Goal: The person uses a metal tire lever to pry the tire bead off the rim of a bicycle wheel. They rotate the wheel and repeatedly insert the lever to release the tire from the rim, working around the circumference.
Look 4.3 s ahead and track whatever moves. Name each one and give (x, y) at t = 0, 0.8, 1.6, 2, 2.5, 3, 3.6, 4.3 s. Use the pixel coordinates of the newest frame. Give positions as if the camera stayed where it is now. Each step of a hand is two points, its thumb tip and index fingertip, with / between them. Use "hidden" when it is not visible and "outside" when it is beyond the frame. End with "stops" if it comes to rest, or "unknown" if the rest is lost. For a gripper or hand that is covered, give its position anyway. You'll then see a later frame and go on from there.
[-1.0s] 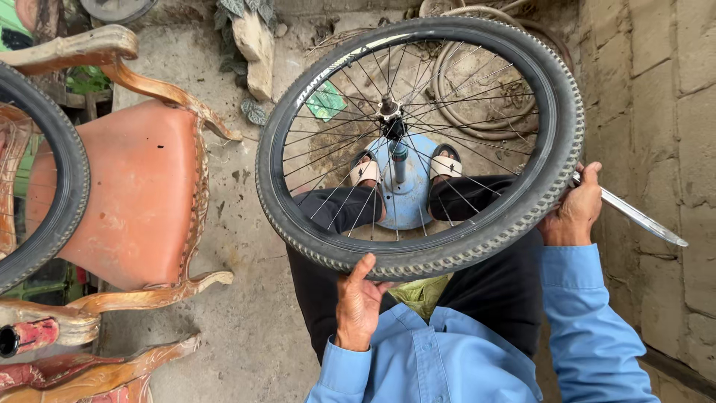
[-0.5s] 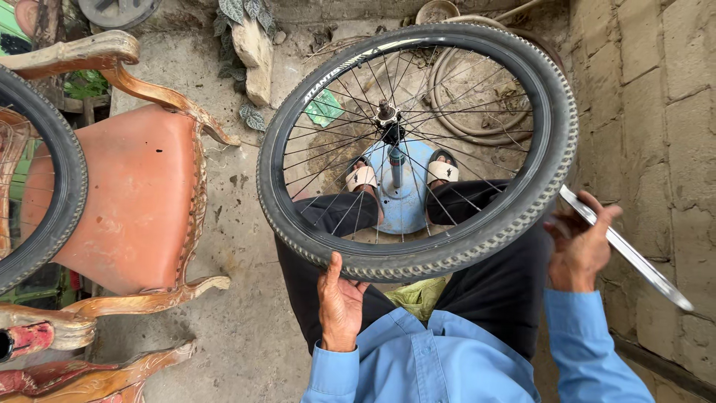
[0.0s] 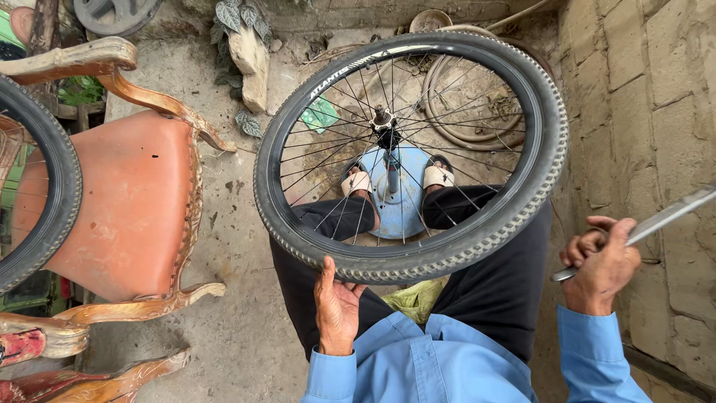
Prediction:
metal tire lever: (637, 233) hidden (605, 229) (594, 222) (386, 284) (312, 306) (279, 310) (326, 281)
left hand: (326, 262)/(336, 249) (316, 266)/(339, 253) (322, 268)/(345, 256) (344, 265)/(367, 259) (371, 305)/(400, 283) (292, 284)/(319, 292) (263, 282)/(289, 286) (316, 266)/(346, 267)

